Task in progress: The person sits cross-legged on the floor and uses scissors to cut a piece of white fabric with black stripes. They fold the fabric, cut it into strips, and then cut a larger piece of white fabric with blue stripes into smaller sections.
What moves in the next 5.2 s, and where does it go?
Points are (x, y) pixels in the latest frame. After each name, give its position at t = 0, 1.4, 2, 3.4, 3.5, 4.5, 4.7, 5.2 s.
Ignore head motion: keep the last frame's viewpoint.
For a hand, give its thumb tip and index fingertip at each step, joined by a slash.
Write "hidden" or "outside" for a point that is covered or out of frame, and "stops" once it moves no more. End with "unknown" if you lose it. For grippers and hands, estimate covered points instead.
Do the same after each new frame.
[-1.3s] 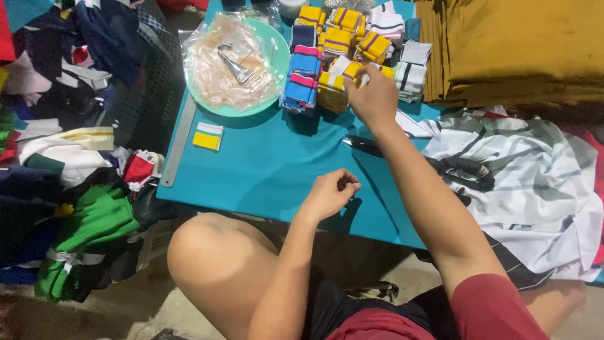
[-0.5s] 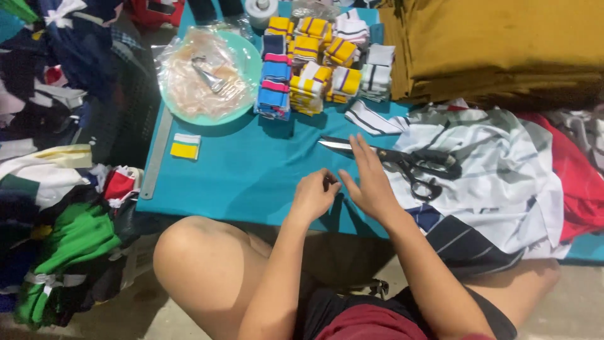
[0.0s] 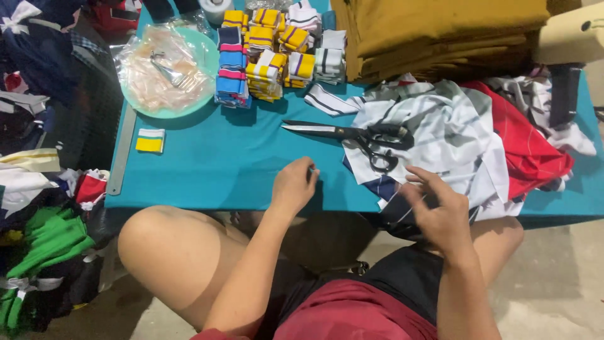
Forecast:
white fabric strip with dark stripes: (330, 103) (330, 103) (329, 101) (323, 164) (316, 166) (317, 168) (319, 170) (348, 182)
left hand: (315, 171)/(311, 169) (365, 174)/(360, 179) (358, 110)/(355, 110) (329, 177)/(310, 180) (329, 165)/(304, 183) (327, 192)/(328, 191) (340, 194)/(335, 192) (348, 188)/(346, 181)
right hand: (404, 189)/(406, 168) (378, 161)/(386, 134) (389, 156)/(396, 145) (382, 158)/(390, 148) (381, 158)/(389, 148) (380, 154)/(388, 146) (379, 155)/(387, 145) (367, 186)/(358, 179)

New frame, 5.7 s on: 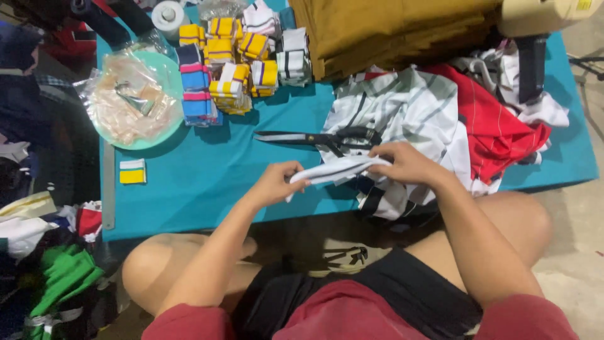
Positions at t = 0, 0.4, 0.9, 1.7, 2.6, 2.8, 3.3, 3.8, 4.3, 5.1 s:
white fabric strip with dark stripes: (338, 169) (335, 171) (329, 188) (293, 187) (315, 195) (307, 184) (305, 183) (288, 172) (316, 174) (302, 174)
left hand: (307, 183)/(306, 180) (300, 177)/(294, 177) (321, 198)/(318, 150) (284, 164)/(294, 152) (299, 163)/(301, 147) (279, 155)/(291, 153) (292, 169)/(302, 175) (258, 149)/(278, 157) (320, 187)/(317, 167) (291, 159)/(307, 166)
right hand: (368, 165)/(367, 157) (369, 169)/(365, 170) (332, 195)/(315, 179) (294, 196)/(275, 174) (313, 211)/(293, 195) (315, 204)/(299, 194) (301, 190)/(296, 175) (310, 190)/(305, 168) (325, 184)/(310, 163) (307, 183)/(299, 170)

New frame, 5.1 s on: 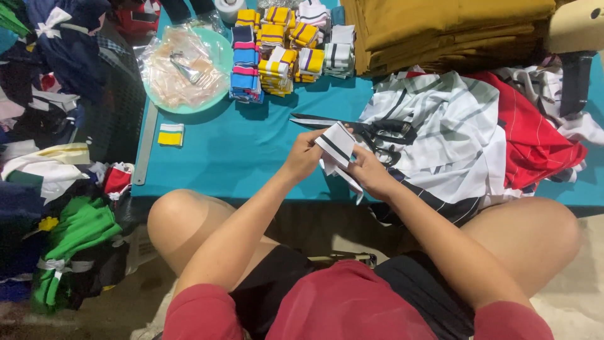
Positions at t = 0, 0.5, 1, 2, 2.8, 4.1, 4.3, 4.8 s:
white fabric strip with dark stripes: (338, 151) (319, 134) (352, 142) (327, 166) (326, 167) (341, 164) (344, 163) (358, 155)
left hand: (333, 129)/(347, 140) (286, 102)/(307, 121) (294, 136)/(320, 110) (316, 155)/(310, 146) (340, 144)/(342, 139) (353, 152)/(350, 150) (352, 144)/(350, 145) (357, 149)/(356, 149)
right hand: (339, 164)/(333, 151) (347, 159)/(353, 168) (381, 156)/(386, 158) (356, 163)/(355, 156) (362, 153)/(363, 153) (355, 155)/(353, 155) (355, 159)/(358, 159) (368, 149)/(368, 154)

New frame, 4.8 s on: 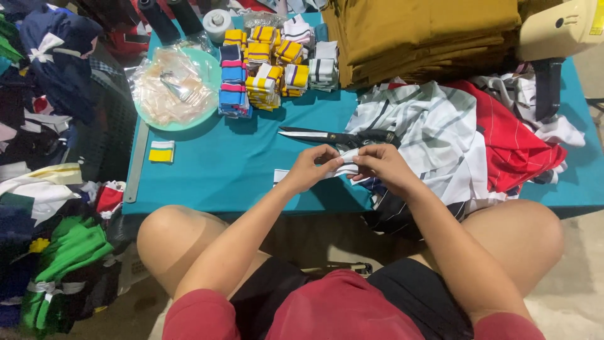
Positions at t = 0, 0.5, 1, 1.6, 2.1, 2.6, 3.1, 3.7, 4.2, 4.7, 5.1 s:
white fabric strip with dark stripes: (343, 164) (343, 165) (354, 151) (367, 137) (338, 135) (337, 131) (333, 132) (334, 135) (337, 134) (318, 135) (301, 146)
left hand: (342, 159)/(341, 159) (343, 164)/(341, 156) (329, 146)/(331, 148) (309, 153)/(307, 156) (291, 132)/(282, 118) (286, 118)/(288, 122) (283, 117)/(281, 119) (287, 121)/(283, 122) (288, 121)/(286, 117) (260, 127)/(259, 114) (250, 130)/(254, 128)
right hand: (353, 159)/(352, 163) (367, 149)/(366, 152) (383, 142)/(379, 144) (422, 121)/(421, 125) (395, 134)/(392, 137) (394, 131)/(393, 131) (389, 136)/(391, 124) (391, 136)/(391, 126) (390, 140)/(389, 134) (376, 143)/(378, 136) (349, 159)/(351, 154)

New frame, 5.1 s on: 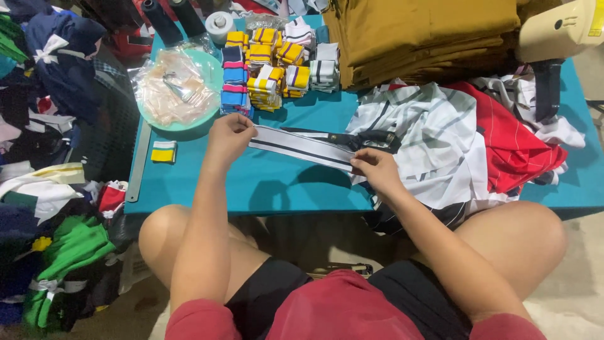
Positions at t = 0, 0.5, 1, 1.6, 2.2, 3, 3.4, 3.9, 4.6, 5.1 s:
white fabric strip with dark stripes: (302, 147) (315, 153) (333, 169) (337, 172) (338, 174) (339, 176) (344, 178) (340, 177) (339, 179) (340, 168)
left hand: (251, 131)/(255, 129) (277, 140)/(277, 135) (328, 157)/(325, 153) (336, 165)/(332, 163) (335, 165)/(337, 162) (336, 170)/(339, 166) (336, 167)/(346, 165) (338, 160)/(348, 154) (340, 164)/(349, 157) (326, 162)/(329, 163)
right hand: (350, 160)/(351, 155) (354, 153)/(354, 152) (344, 165)/(345, 165) (343, 167)/(343, 166) (341, 171)/(341, 170) (344, 170)/(342, 169) (345, 170)/(343, 168) (347, 169)/(345, 169) (346, 169)/(345, 167) (357, 156)/(355, 145)

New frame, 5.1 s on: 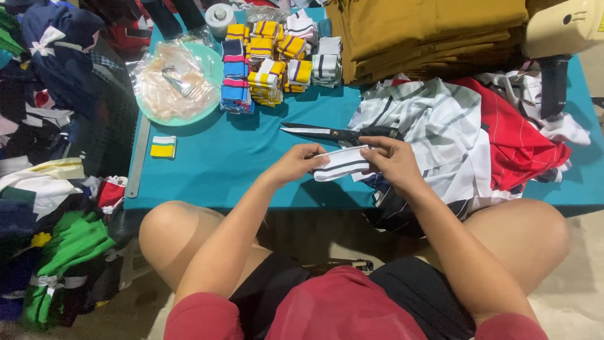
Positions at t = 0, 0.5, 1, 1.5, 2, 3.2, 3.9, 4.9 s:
white fabric strip with dark stripes: (342, 163) (338, 161) (338, 158) (337, 150) (337, 150) (337, 145) (340, 158) (341, 172)
left hand: (328, 157)/(331, 159) (324, 154)/(329, 148) (320, 150)/(321, 154) (318, 143)/(318, 145) (317, 144)/(318, 146) (312, 137)/(313, 138) (326, 149)/(325, 148) (338, 147)/(347, 164)
right hand: (359, 151)/(358, 141) (358, 155)/(357, 144) (360, 154)/(360, 148) (361, 151)/(362, 150) (361, 152)/(361, 150) (362, 148)/(362, 148) (352, 158)/(353, 155) (343, 162)/(349, 161)

